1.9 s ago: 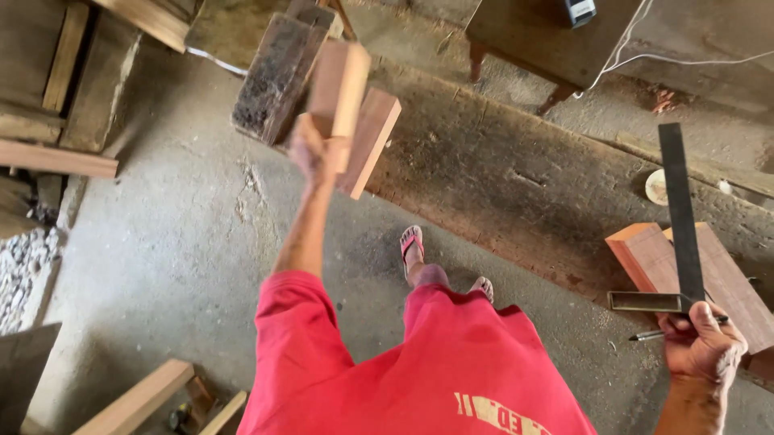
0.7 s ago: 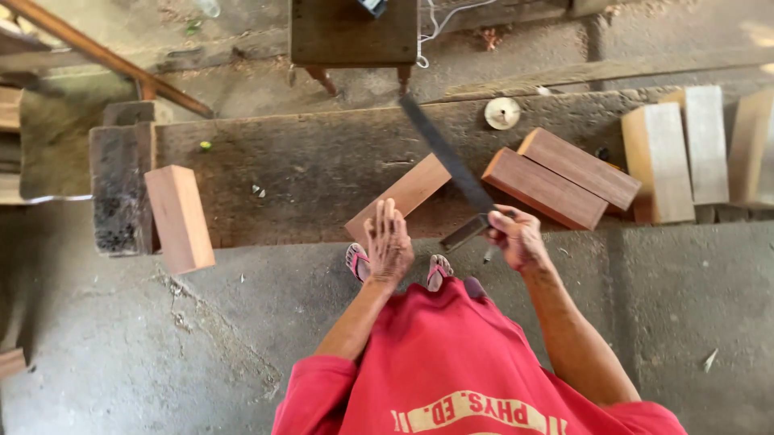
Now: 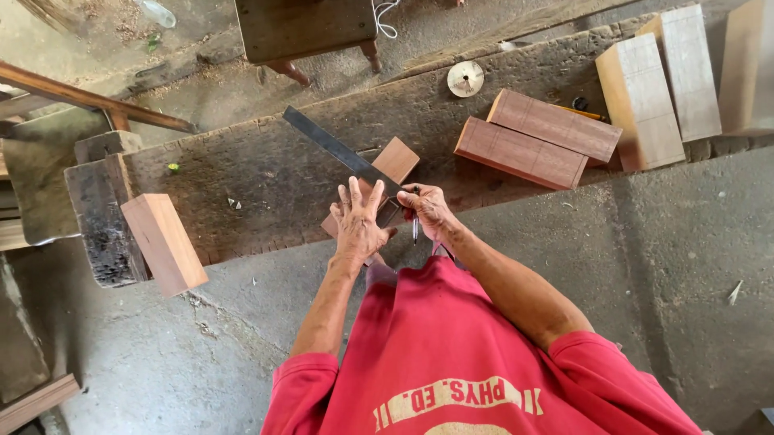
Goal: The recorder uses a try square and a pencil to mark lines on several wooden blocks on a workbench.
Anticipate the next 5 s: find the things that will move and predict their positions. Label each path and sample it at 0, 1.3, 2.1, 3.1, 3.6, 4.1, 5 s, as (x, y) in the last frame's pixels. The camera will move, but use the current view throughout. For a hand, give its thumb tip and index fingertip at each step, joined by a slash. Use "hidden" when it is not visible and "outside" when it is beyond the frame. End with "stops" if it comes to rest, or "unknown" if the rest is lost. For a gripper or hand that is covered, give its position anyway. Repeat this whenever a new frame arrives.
metal try square: (348, 158) (364, 134) (364, 137) (485, 106) (362, 147) (356, 130) (355, 128)
silver pen: (415, 227) (464, 208) (409, 150) (512, 210) (428, 212) (413, 204) (421, 204)
left hand: (396, 234)/(380, 182) (402, 210)/(401, 176) (400, 210)/(398, 176) (354, 221)/(337, 190) (382, 201)/(353, 168) (387, 207)/(391, 169) (389, 205)/(392, 169)
right hand: (399, 193)/(398, 193) (456, 181)/(456, 189) (405, 153)/(405, 148) (518, 170)/(512, 171) (414, 181)/(412, 183) (404, 167)/(399, 171) (409, 166)/(404, 175)

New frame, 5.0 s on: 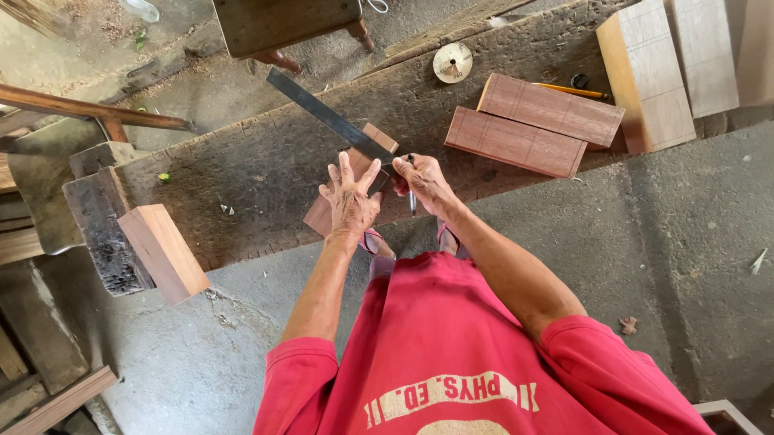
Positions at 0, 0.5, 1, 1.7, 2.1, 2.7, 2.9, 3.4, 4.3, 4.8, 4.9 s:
metal try square: (336, 123) (337, 124) (333, 132) (325, 129) (400, 95) (535, 79) (588, 59) (669, 142) (430, 130) (386, 126) (384, 120)
silver pen: (412, 197) (471, 193) (379, 140) (418, 188) (467, 191) (563, 194) (578, 213) (618, 262) (483, 222) (420, 221) (424, 216)
reddish wooden block: (351, 180) (351, 179) (344, 193) (341, 189) (344, 182) (154, 268) (144, 264) stops
reddish wooden block: (515, 143) (515, 143) (515, 143) (515, 143) (515, 143) (515, 143) (515, 143) (507, 139) (377, 176) stops
left hand: (379, 199)/(379, 162) (382, 195)/(379, 163) (379, 200)/(373, 166) (376, 201)/(372, 167) (363, 202)/(321, 168) (205, 255)/(153, 255) (240, 227)/(199, 218) (447, 146)/(466, 96) (366, 224)/(346, 201) (401, 214)/(405, 167) (410, 204)/(404, 164)
right hand: (397, 158)/(393, 168) (471, 164)/(467, 169) (378, 144)/(377, 133) (394, 158)/(394, 166) (455, 146)/(458, 137) (583, 145)/(590, 145) (621, 143)/(629, 147) (679, 229)/(684, 227) (481, 185)/(478, 179) (421, 181)/(418, 180) (424, 180)/(419, 177)

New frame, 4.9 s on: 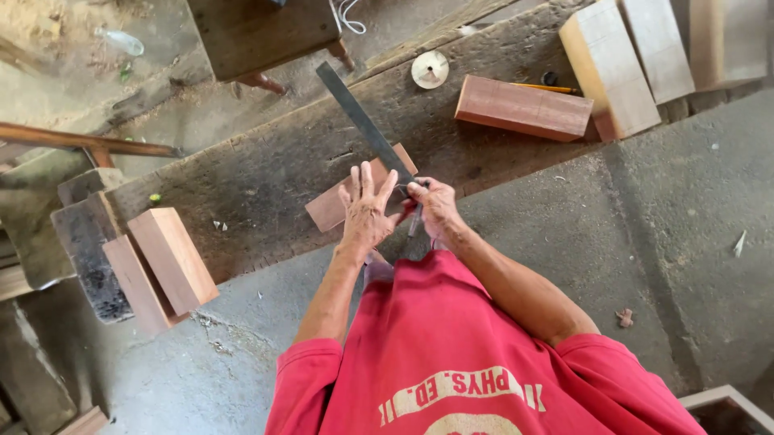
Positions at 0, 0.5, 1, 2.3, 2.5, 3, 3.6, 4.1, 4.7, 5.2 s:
metal try square: (369, 130) (477, 97) (442, 118) (437, 119) (403, 131) (376, 134) stops
silver pen: (414, 221) (501, 201) (487, 207) (480, 208) (460, 218) (425, 220) (424, 217) (452, 224) (430, 153) (416, 156)
reddish wooden block: (360, 188) (372, 181) (356, 193) (363, 173) (375, 192) (375, 192) (374, 190) (373, 190) stops
left hand: (399, 210)/(390, 171) (376, 196)/(371, 185) (382, 206)/(382, 209) (353, 206)/(344, 176) (379, 223)/(368, 200) (404, 218)/(406, 176) (398, 213)/(405, 181) stops
right hand: (411, 186)/(406, 183) (514, 157)/(513, 152) (491, 166)/(490, 163) (477, 173)/(474, 168) (455, 184)/(454, 178) (419, 184)/(415, 184) (419, 182)/(415, 183) (445, 190)/(441, 197) (435, 162)/(432, 148) (420, 161)/(419, 149)

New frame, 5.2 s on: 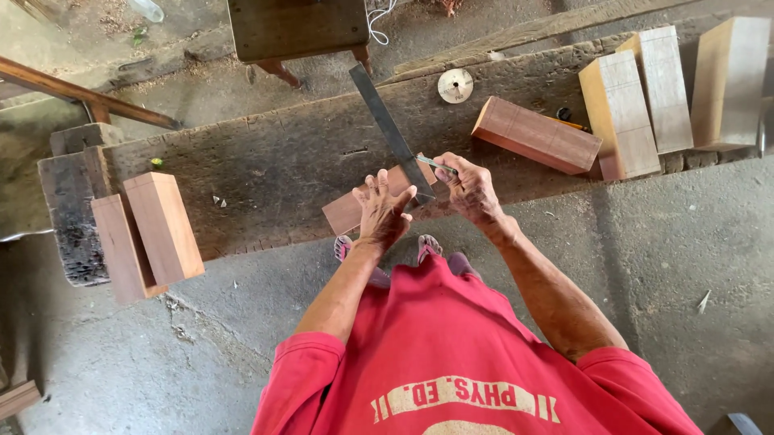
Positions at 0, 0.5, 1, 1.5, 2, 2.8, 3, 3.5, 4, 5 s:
metal try square: (393, 137) (392, 138) (407, 135) (448, 130) (387, 133) (390, 130) (389, 132) (386, 136) (386, 136) (498, 136)
silver pen: (435, 164) (456, 204) (460, 229) (484, 238) (427, 231) (440, 231) (471, 215) (424, 167) (445, 197) (513, 232)
reddish wooden block: (377, 195) (379, 195) (382, 194) (373, 179) (385, 188) (386, 184) (381, 187) (365, 194) (369, 193) (238, 223)
left hand: (405, 217)/(415, 188) (404, 219)/(414, 188) (395, 212)/(376, 165) (359, 202)/(358, 175) (405, 229)/(407, 175) (400, 213)/(408, 182) (402, 215)/(408, 183) (398, 217)/(406, 186) (393, 217)/(405, 187) (286, 228)/(246, 224)
right hand: (438, 170)/(439, 159) (449, 190)/(452, 194) (444, 192)/(444, 188) (479, 198)/(478, 197) (414, 191)/(414, 193) (430, 199)/(440, 212) (459, 192)/(465, 201) (422, 175)/(422, 163) (436, 193)/(437, 203) (525, 191)/(526, 189)

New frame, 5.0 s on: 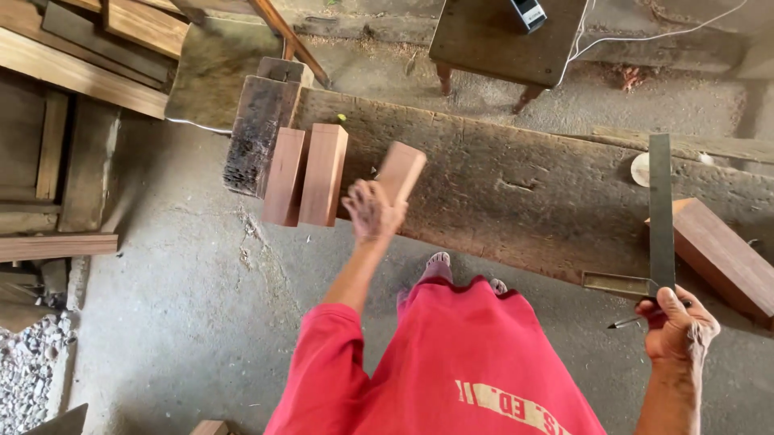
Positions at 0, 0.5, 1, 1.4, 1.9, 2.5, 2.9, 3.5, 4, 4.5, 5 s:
metal try square: (662, 224) (709, 250) outside outside (749, 311) (681, 239) (642, 221) (593, 186) (591, 185) stops
silver pen: (626, 321) (635, 345) (684, 414) outside (681, 393) (654, 340) (637, 322) (578, 287) (576, 286) (582, 286) (632, 315)
reddish wooden block: (392, 185) (357, 161) stops
reddish wooden block: (723, 260) (723, 260) (723, 260) (723, 240) (560, 191) (579, 207) (572, 231) (585, 241) stops
left hand: (404, 206)/(372, 185) (411, 209)/(395, 177) (590, 219)/(611, 194) (654, 229)/(715, 210) (531, 175)/(525, 175) (525, 222)/(525, 171) (526, 252)/(529, 226) (551, 273)/(587, 241) (552, 268)/(583, 244) stops
right hand: (663, 289)/(664, 288) (688, 325)/(689, 323) (750, 424)/(752, 418) outside (729, 385)/(727, 375) (688, 310)/(680, 304) (659, 289)/(650, 283) (598, 255)/(589, 249) (596, 252)/(587, 250) (597, 251)/(588, 251) (651, 294)/(630, 296)

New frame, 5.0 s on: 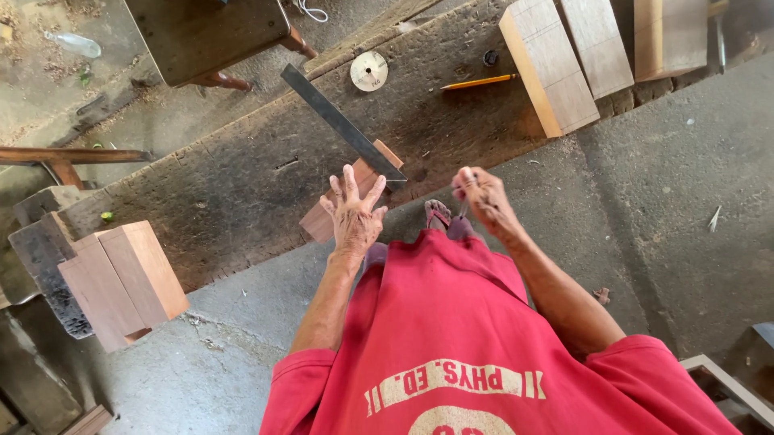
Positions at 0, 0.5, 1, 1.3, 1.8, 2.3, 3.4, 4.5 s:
metal try square: (343, 127) (345, 134) (341, 133) (343, 133) (342, 130) (405, 103) (335, 128) (316, 113)
silver pen: (464, 203) (418, 150) (379, 159) (421, 178) (423, 219) (464, 210) (406, 222) (434, 229)
reddish wooden block: (351, 191) (347, 197) (343, 201) (345, 197) (341, 196) (325, 174) (341, 189) (327, 181)
left hand: (383, 212)/(383, 180) (382, 215)/(381, 181) (376, 213)/(381, 183) (379, 216)/(381, 181) (376, 217)/(354, 168) (335, 204)/(305, 176) (367, 213)/(371, 173) (359, 198)/(357, 160)
right hand: (463, 175)/(454, 188) (423, 157)/(423, 147) (385, 169)/(383, 157) (418, 178)/(422, 181) (393, 179)/(394, 184) (449, 161)/(452, 165) (380, 174)/(381, 178) (419, 187)/(417, 182)

